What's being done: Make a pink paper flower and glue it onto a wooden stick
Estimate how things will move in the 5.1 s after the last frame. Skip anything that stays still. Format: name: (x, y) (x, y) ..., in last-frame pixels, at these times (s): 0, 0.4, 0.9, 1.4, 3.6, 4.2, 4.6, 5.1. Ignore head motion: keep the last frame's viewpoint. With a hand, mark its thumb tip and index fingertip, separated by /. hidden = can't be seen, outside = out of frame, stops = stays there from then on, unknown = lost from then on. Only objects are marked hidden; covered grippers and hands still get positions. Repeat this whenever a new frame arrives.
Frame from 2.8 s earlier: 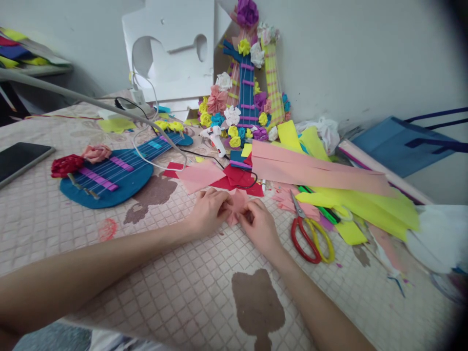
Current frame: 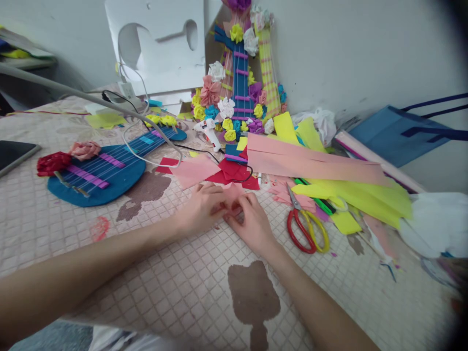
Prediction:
left hand: (225, 207)/(228, 211) (221, 209)/(222, 209) (208, 192)/(209, 193) (228, 216)/(231, 217) (230, 224)/(240, 211) (220, 188)/(224, 187) (218, 189)/(221, 186) (214, 193)/(220, 189)
right hand: (227, 215)/(232, 211) (235, 213)/(233, 211) (229, 216)/(233, 211) (236, 215)/(235, 205) (251, 200)/(246, 195) (249, 202)/(238, 192) (249, 202)/(239, 195) (253, 208)/(241, 200)

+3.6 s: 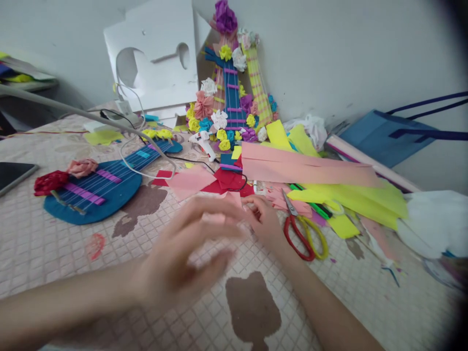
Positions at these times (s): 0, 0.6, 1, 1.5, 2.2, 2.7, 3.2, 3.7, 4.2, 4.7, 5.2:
small folded pink paper piece: (228, 207) (225, 211) (225, 211) (226, 216) (231, 212) (228, 214) (229, 212) (217, 215) (219, 215) (219, 218) (218, 220)
left hand: (222, 237)/(231, 224) (215, 198)/(219, 197) (213, 199)/(217, 196) (209, 204)/(215, 199) (227, 232)/(229, 234) (218, 224)/(221, 223) (218, 228)/(223, 232) (204, 215)/(207, 217) (209, 217)/(213, 216) (208, 224)/(208, 229) (206, 221)/(209, 220)
right hand: (247, 209)/(242, 204) (245, 211)/(234, 202) (245, 212)/(234, 204) (248, 217)/(236, 210) (244, 216)/(234, 213) (244, 215)/(234, 210) (245, 213)/(240, 205) (239, 223)/(228, 216) (231, 220)/(225, 221) (228, 227)/(222, 225) (234, 228)/(227, 226)

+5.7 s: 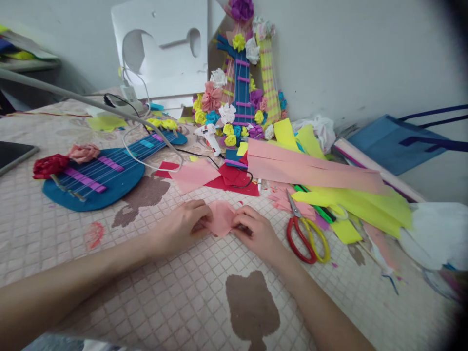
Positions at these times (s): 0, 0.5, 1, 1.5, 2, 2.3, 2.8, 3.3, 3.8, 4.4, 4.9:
left hand: (205, 227)/(209, 226) (206, 222)/(207, 226) (209, 220)/(207, 225) (207, 220)/(206, 225) (209, 220)/(207, 225) (207, 221)/(207, 226) (206, 221)/(214, 224) (210, 222)/(209, 223) (203, 222)/(209, 225) (203, 218)/(209, 218) (202, 206)/(208, 204)
right hand: (235, 229)/(232, 230) (234, 224)/(235, 228) (233, 222)/(235, 226) (233, 223)/(235, 227) (233, 222)/(235, 227) (232, 222)/(235, 228) (237, 223)/(228, 223) (233, 221)/(231, 220) (238, 224)/(226, 222) (241, 214)/(241, 212) (244, 211)/(243, 213)

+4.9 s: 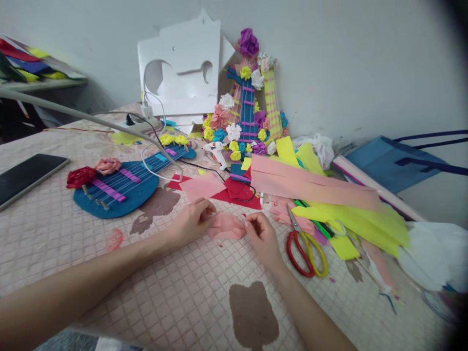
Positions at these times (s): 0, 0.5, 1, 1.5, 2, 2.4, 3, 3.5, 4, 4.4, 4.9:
small folded pink paper piece: (227, 227) (227, 226) (227, 226) (228, 226) (230, 227) (225, 228) (225, 228) (222, 210) (229, 215) (230, 217) (235, 216)
left hand: (210, 217)/(215, 215) (216, 233)/(210, 236) (215, 231)/(210, 236) (215, 232)/(221, 235) (212, 228)/(220, 228) (228, 211)/(229, 211) (227, 214)/(228, 213) (216, 199)/(214, 193) (227, 208)/(218, 206) (208, 228)/(212, 217) (224, 215)/(224, 218)
right hand: (248, 223)/(247, 225) (240, 236)/(240, 240) (240, 237)/(240, 241) (239, 235)/(235, 236) (247, 227)/(247, 227) (254, 219)/(253, 223) (253, 220)/(251, 224) (254, 221)/(252, 224) (233, 234)/(233, 232) (248, 231)/(241, 232) (255, 226)/(251, 225)

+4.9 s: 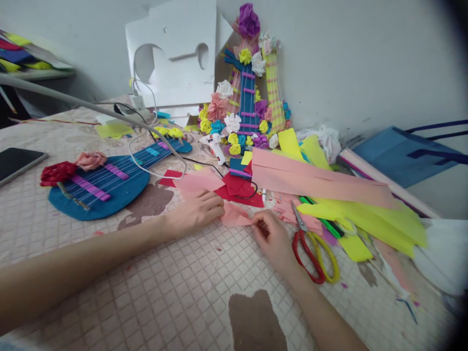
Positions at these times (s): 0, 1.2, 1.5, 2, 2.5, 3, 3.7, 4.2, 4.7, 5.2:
small folded pink paper piece: (234, 215) (232, 223) (231, 222) (231, 222) (230, 222) (230, 223) (231, 223) (230, 222) (230, 224) (233, 221)
left hand: (221, 215)/(222, 218) (219, 228)/(218, 229) (221, 225)/(217, 229) (221, 225)/(217, 228) (218, 223)/(215, 226) (219, 223)/(215, 227) (217, 223)/(224, 225) (217, 221)/(225, 211) (219, 222)/(228, 219) (221, 222)/(222, 223)
right hand: (257, 226)/(252, 225) (244, 236)/(243, 240) (243, 235)/(243, 240) (242, 234)/(243, 239) (242, 232)/(243, 237) (241, 230)/(244, 237) (243, 233)/(236, 233) (242, 230)/(242, 213) (241, 234)/(232, 221) (243, 228)/(239, 229)

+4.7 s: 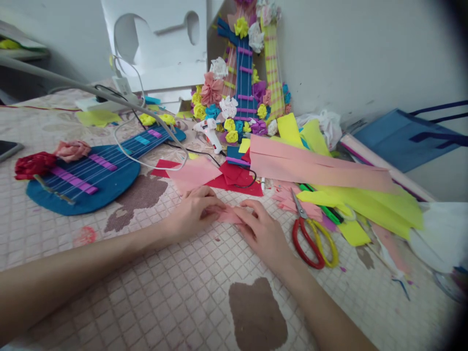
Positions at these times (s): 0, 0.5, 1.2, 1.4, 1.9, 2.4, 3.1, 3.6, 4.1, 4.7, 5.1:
left hand: (217, 212)/(226, 209) (219, 213)/(221, 214) (217, 203)/(218, 204) (218, 202)/(219, 203) (217, 203)/(219, 203) (215, 203)/(219, 204) (235, 213)/(230, 215) (231, 213)/(229, 217) (222, 206)/(219, 210) (231, 216)/(225, 219) (218, 202)/(215, 204)
right hand: (241, 224)/(231, 211) (243, 217)/(237, 219) (243, 208)/(243, 213) (242, 208)/(243, 209) (246, 208)/(246, 209) (244, 209)/(243, 209) (241, 214)/(241, 213) (237, 217)/(235, 221) (240, 219)/(242, 226) (235, 221)/(235, 222) (247, 215)/(247, 219)

